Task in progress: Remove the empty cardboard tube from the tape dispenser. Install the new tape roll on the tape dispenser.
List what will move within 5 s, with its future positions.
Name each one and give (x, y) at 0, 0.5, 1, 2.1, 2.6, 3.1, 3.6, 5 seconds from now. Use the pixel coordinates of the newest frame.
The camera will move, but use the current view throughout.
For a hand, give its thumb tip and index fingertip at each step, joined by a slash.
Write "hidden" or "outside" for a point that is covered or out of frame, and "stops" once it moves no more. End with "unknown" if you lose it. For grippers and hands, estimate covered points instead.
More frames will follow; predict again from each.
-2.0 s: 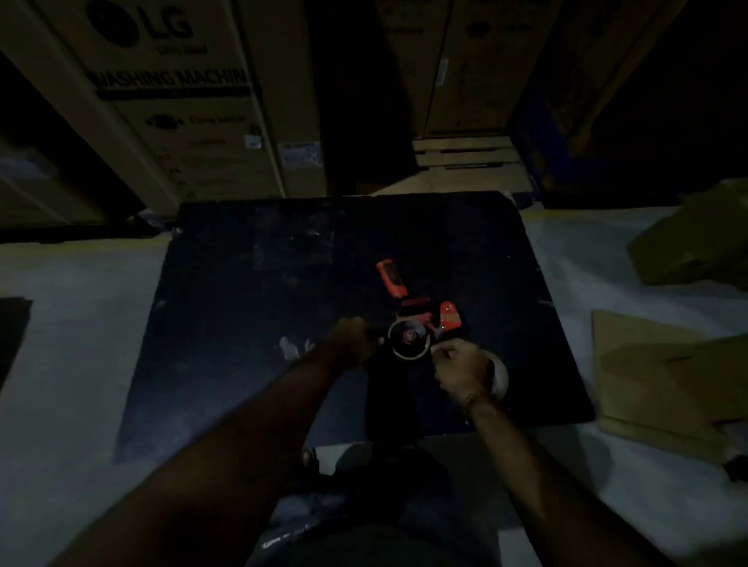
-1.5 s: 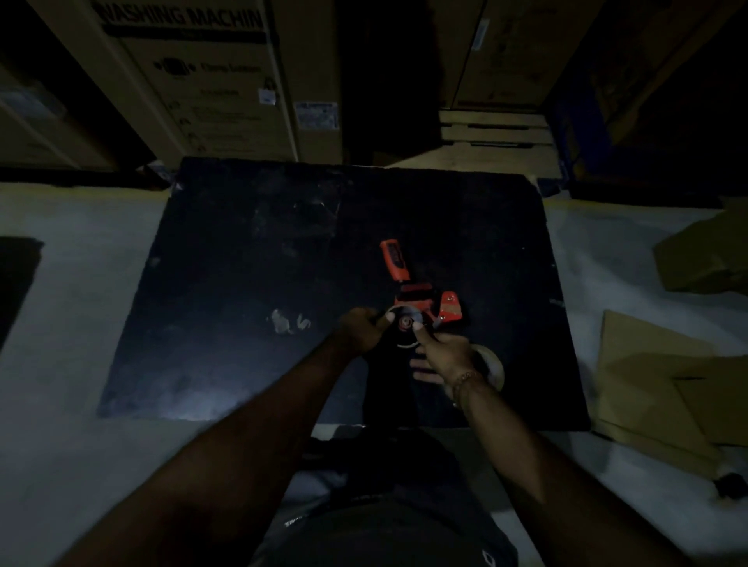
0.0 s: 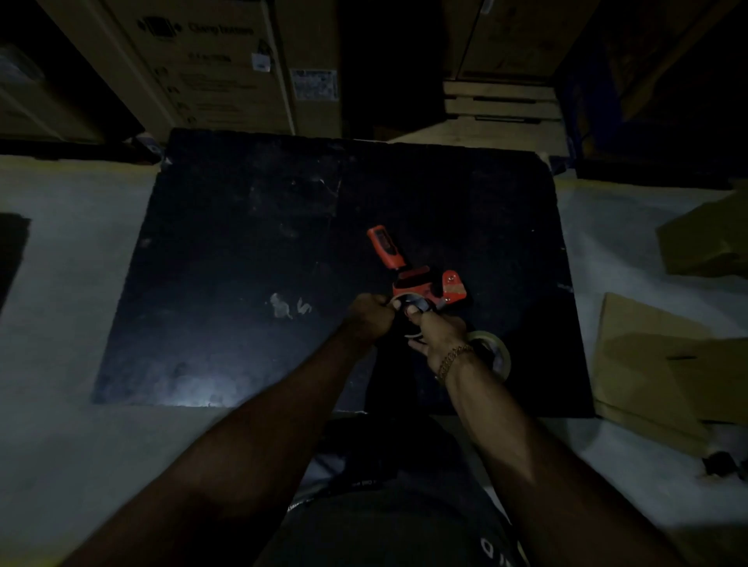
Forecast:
red tape dispenser: (416, 281) (415, 280) (415, 279) (413, 276) (412, 276) (402, 296) stops
empty cardboard tube: (410, 316) (412, 312) (412, 313) (408, 309) (402, 308) (295, 325) (188, 344) (210, 363)
left hand: (397, 305)/(398, 315) (395, 305)/(394, 311) (405, 302)/(396, 318) (398, 303)/(389, 303) (392, 301)/(388, 303) (311, 311)/(302, 312) (233, 333)/(233, 337) (380, 301)/(380, 293)
right hand: (407, 310)/(411, 311) (406, 308)/(417, 316) (411, 309)/(416, 322) (416, 304)/(433, 306) (421, 300)/(424, 309) (337, 299)/(347, 307) (264, 316)/(275, 321) (451, 368)/(472, 363)

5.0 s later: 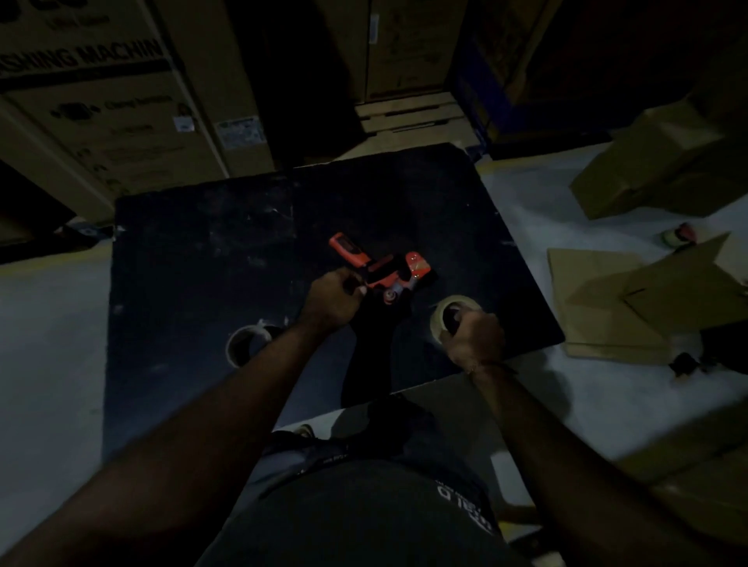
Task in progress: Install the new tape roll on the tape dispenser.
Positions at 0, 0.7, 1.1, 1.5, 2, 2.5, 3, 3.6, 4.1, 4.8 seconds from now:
roll of clear packing tape: (456, 321) (435, 299) (413, 255) (402, 245) (405, 233) (390, 235) (386, 244) (377, 253) (366, 247) (361, 237)
left hand: (360, 290)/(358, 284) (403, 291)/(400, 303) (411, 245)/(408, 251) (398, 220)/(402, 233) (397, 217)/(402, 215) (380, 206)/(384, 216) (378, 222)/(381, 229) (361, 238)/(373, 235) (359, 192)/(357, 192) (339, 212)/(338, 205)
right hand: (438, 331)/(454, 322) (436, 279)/(438, 296) (421, 245)/(411, 243) (405, 238)/(396, 227) (412, 234)/(397, 216) (394, 213)/(383, 217) (389, 223)/(383, 224) (380, 248)/(402, 237) (372, 245)/(381, 248) (359, 246)/(368, 253)

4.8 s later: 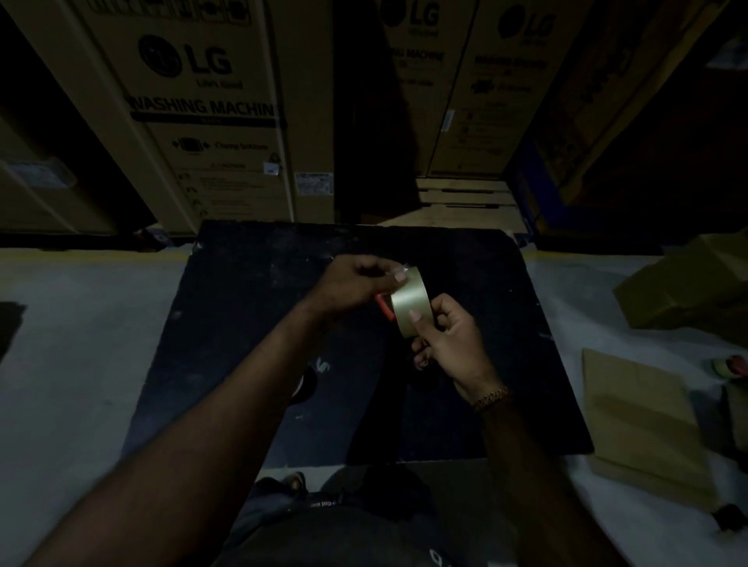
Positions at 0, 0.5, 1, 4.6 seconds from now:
roll of clear packing tape: (410, 302) (407, 312) (409, 324) (459, 333)
left hand: (401, 279)/(400, 272) (398, 275)/(396, 278) (403, 278)/(399, 280) (350, 349)/(345, 348)
right hand: (412, 312)/(418, 320) (407, 310)/(416, 317) (401, 318)/(413, 317) (457, 346)/(470, 317)

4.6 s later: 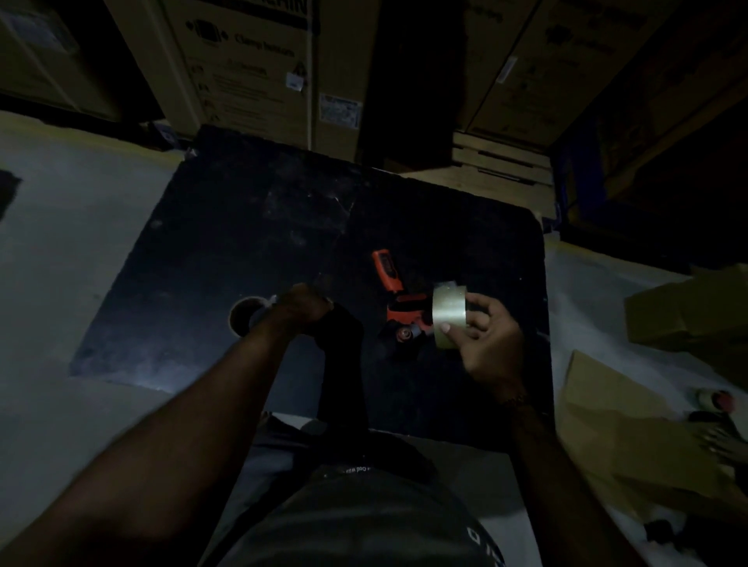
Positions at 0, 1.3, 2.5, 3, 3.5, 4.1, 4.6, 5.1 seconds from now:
roll of clear packing tape: (450, 316) (494, 324) (454, 317) (448, 317) (430, 321) stops
right hand: (444, 329)/(467, 300) (481, 327)/(507, 309) (475, 314)/(472, 307) (466, 312)/(458, 310) (448, 317)/(444, 317) (442, 324)/(442, 322) (444, 324)/(435, 327) (442, 328)/(433, 330)

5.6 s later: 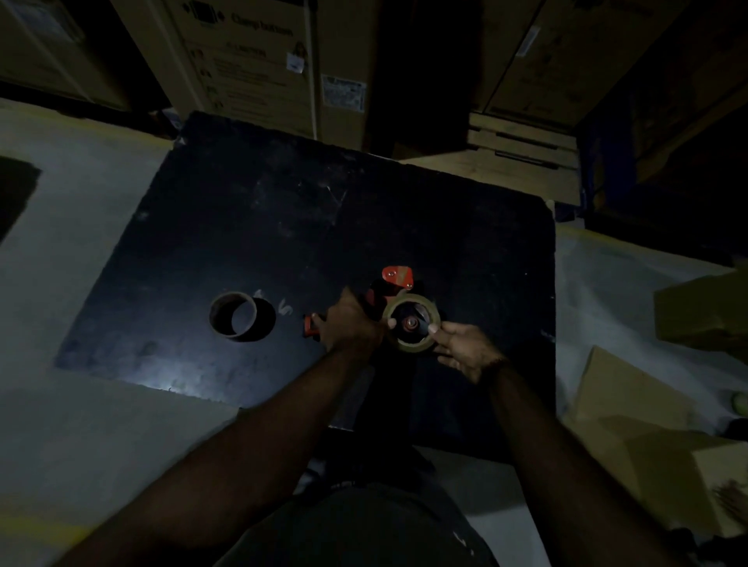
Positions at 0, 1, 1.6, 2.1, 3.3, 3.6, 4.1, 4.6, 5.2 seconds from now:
red tape dispenser: (378, 302) (378, 297) (367, 311) (356, 310) (340, 270) (335, 264) (330, 250) (321, 242) (319, 234)
roll of clear packing tape: (411, 321) (410, 325) (398, 336) (389, 338) (385, 297) (376, 301) (374, 284) (369, 274) (362, 271)
left hand: (400, 318)/(363, 298) (385, 311)/(368, 295) (384, 327)/(357, 320) (370, 317)/(347, 322) (353, 276)/(330, 291) (341, 261)/(312, 297) (334, 252)/(309, 285) (329, 245)/(307, 285) (319, 233)/(301, 270)
right hand: (428, 326)/(426, 327) (426, 335)/(429, 335) (416, 348)/(414, 342) (408, 352)/(405, 339) (425, 278)/(406, 263) (410, 277)/(404, 275) (416, 250)/(407, 250) (427, 230)/(417, 226) (393, 245)/(389, 230)

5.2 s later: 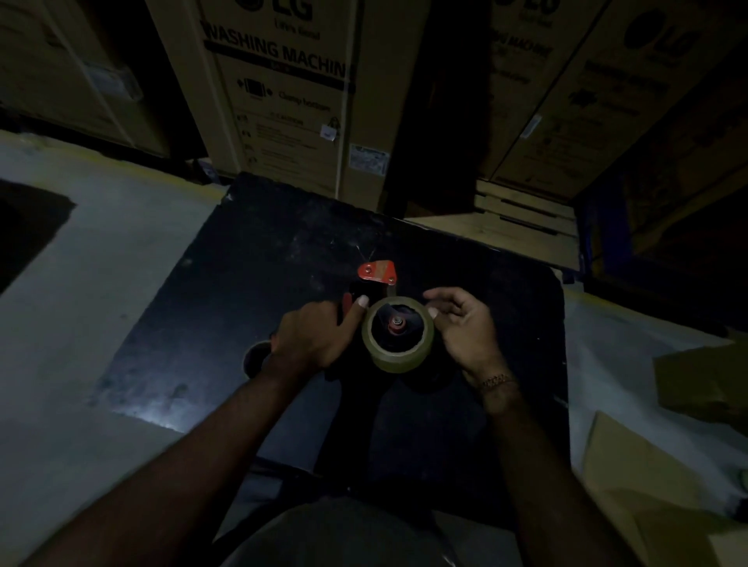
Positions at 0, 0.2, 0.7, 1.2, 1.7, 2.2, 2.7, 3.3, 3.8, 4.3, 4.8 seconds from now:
red tape dispenser: (363, 298) (370, 297) (369, 300) (368, 311) (372, 312) (375, 318) (367, 315) (366, 328) (364, 328) (354, 317) (350, 313)
roll of clear packing tape: (399, 333) (398, 337) (396, 341) (394, 353) (399, 349) (398, 357) (391, 348) (387, 364) (386, 363) (378, 352) (386, 350)
left hand: (367, 299)/(342, 328) (365, 291)/(340, 322) (357, 292)/(335, 311) (356, 302)/(331, 332) (359, 304)/(334, 328) (365, 311)/(340, 325) (356, 305)/(334, 317) (357, 326)/(338, 328) (356, 323)/(335, 322) (326, 319)/(321, 313) (337, 312)/(324, 329)
right hand: (429, 312)/(425, 298) (421, 304)/(420, 298) (410, 301)/(406, 296) (412, 320)/(412, 313) (417, 305)/(436, 314) (404, 323)/(409, 311) (416, 330)/(410, 328) (409, 336)/(399, 334) (416, 351)/(409, 345) (385, 308)/(387, 295) (350, 297)/(352, 281)

